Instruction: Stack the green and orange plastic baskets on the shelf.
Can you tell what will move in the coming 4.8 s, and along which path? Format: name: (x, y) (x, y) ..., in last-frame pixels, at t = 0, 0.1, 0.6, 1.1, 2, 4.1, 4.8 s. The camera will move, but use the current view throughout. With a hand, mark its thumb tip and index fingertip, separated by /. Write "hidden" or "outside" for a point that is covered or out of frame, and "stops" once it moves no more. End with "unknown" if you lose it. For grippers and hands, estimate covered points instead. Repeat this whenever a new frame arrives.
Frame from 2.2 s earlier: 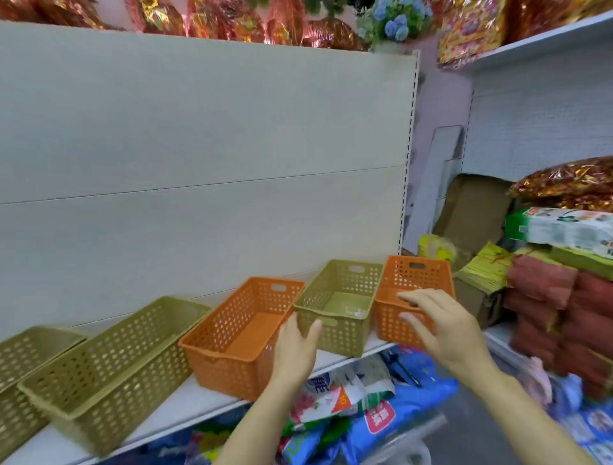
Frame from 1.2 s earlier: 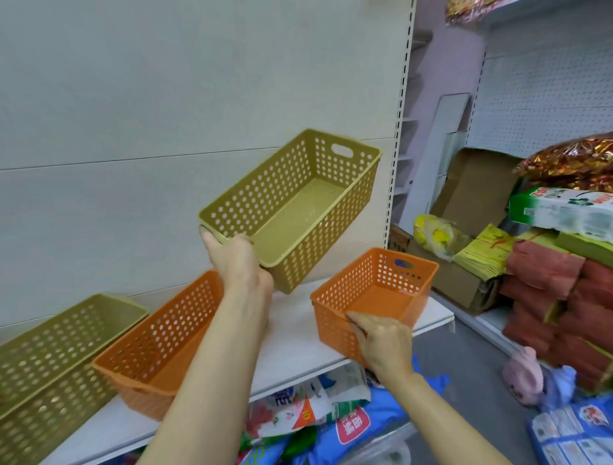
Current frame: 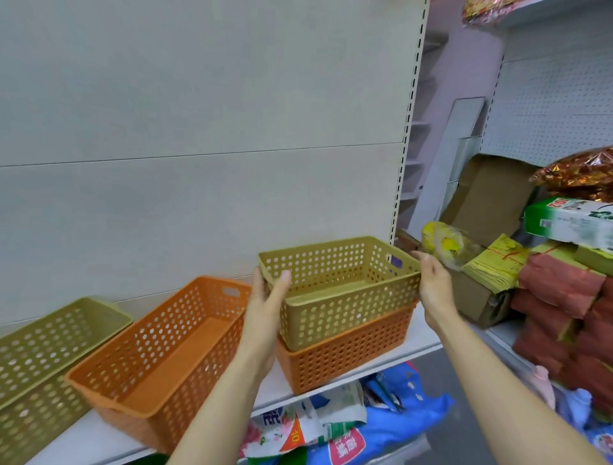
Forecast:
orange plastic basket: (350, 350) (350, 350) (352, 336) (347, 334) stops
green plastic basket: (340, 288) (337, 293) (343, 291) (344, 300) stops
orange plastic basket: (168, 357) (168, 357) (168, 357) (168, 357) (168, 357) (312, 240) (344, 277)
green plastic basket: (48, 369) (48, 369) (48, 369) (48, 369) (29, 374) (125, 124) (331, 183)
left hand: (291, 270)/(270, 258) (301, 299)/(263, 282) (297, 294)/(273, 284) (258, 319)/(226, 297) outside outside (217, 187)/(220, 153)
right hand: (426, 253)/(410, 251) (417, 263)/(403, 262) (413, 283)/(408, 280) (358, 284)/(364, 268) (142, 409)/(162, 371) (412, 226)/(411, 214) (436, 232)/(430, 223)

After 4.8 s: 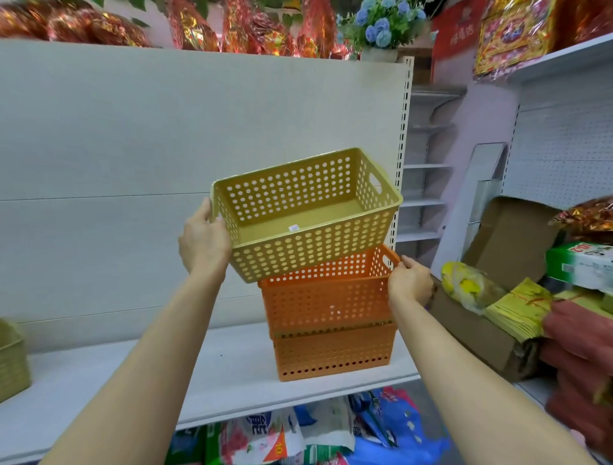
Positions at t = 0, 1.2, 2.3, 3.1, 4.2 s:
orange plastic basket: (328, 297) (324, 312) stops
green plastic basket: (306, 216) (334, 291) (314, 298) stops
green plastic basket: (10, 360) (10, 360) (10, 360) (10, 360) outside
left hand: (220, 215)/(223, 192) (289, 294)/(281, 293) (158, 340)/(143, 312) outside outside
right hand: (409, 262)/(406, 255) (397, 286)/(394, 281) (217, 329)/(229, 308) outside/(5, 347) (4, 331)/outside

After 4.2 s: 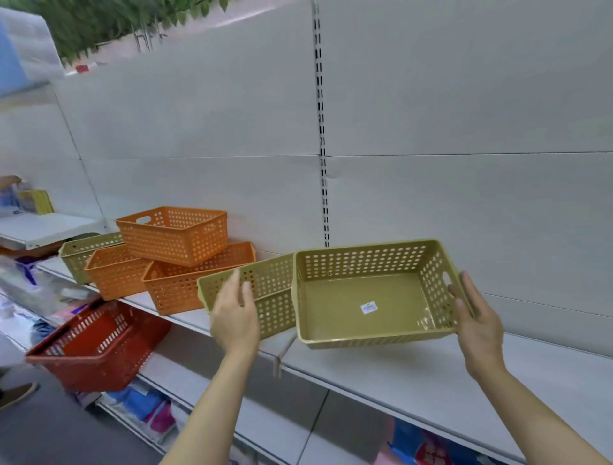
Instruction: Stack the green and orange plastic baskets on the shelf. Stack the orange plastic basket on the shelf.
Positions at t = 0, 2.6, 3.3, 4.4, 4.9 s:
green plastic basket: (375, 295) outside outside stops
green plastic basket: (259, 295) outside outside outside outside
left hand: (247, 283)/(238, 268) outside outside outside outside/(450, 410)
right hand: (455, 300)/(461, 271) outside unknown

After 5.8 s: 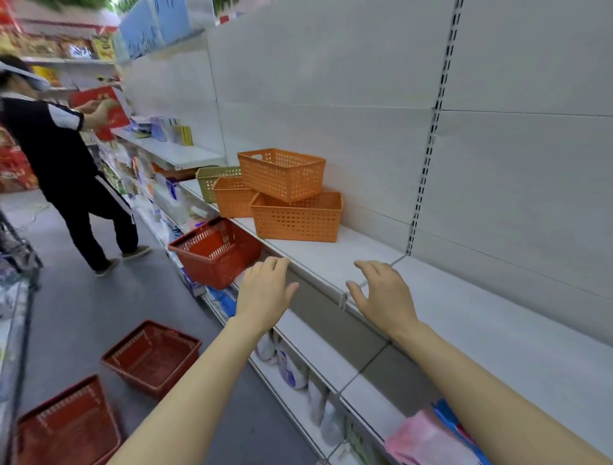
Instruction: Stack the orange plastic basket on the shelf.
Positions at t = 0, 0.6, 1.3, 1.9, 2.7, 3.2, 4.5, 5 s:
orange plastic basket: (298, 218) (298, 218) (298, 218) (295, 224) (306, 226) (335, 260) outside hidden
orange plastic basket: (282, 174) (282, 174) (288, 181) (296, 181) (292, 160) (324, 183) outside outside
left hand: (297, 280)/(287, 259) (254, 227)/(249, 212) (246, 149)/(240, 141) (256, 154)/(257, 142) (232, 153)/(225, 140) (239, 173)/(232, 155) (491, 122)/(472, 99) unknown
right hand: (352, 284)/(358, 269) (307, 238)/(314, 231) (311, 201)/(323, 198) (325, 197)/(335, 192) (349, 221)/(354, 205) (386, 275)/(398, 255) unknown

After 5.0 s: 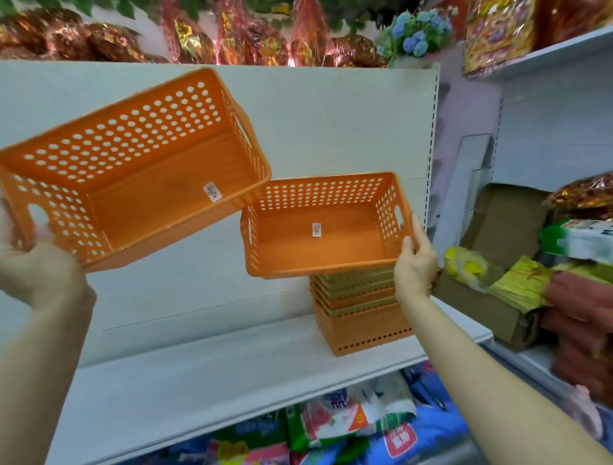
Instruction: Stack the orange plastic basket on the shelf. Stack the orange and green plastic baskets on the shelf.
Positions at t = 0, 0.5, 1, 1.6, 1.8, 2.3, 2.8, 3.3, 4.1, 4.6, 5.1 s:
orange plastic basket: (311, 255) (374, 221) (375, 260) (375, 260) (375, 260) (375, 260) (375, 260) (375, 260) hidden hidden hidden
orange plastic basket: (172, 169) (261, 155) (345, 206) (366, 228) (368, 232) (363, 242) stops

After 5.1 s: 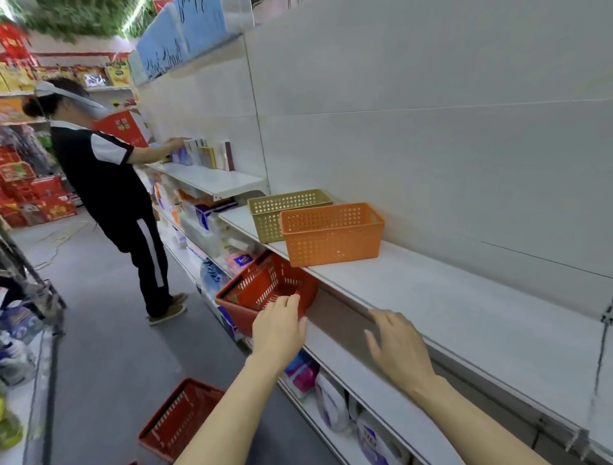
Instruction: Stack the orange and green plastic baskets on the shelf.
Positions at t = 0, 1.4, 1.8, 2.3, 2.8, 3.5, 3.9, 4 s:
orange plastic basket: (332, 234) (241, 151) (241, 153) (258, 153) (294, 165) (404, 191) outside outside
green plastic basket: (278, 211) (278, 211) (289, 216) (297, 213) (331, 232) (432, 325) outside hidden
left hand: (305, 309)/(298, 288) (193, 169)/(189, 158) (199, 167)/(189, 152) (214, 175)/(206, 161) (237, 191)/(227, 175) (306, 209)/(302, 184) (501, 255)/(482, 211) outside
right hand: (369, 336)/(371, 319) (323, 202)/(329, 198) (325, 204)/(329, 191) (346, 209)/(349, 196) (400, 239)/(405, 219) (606, 407)/outside unknown

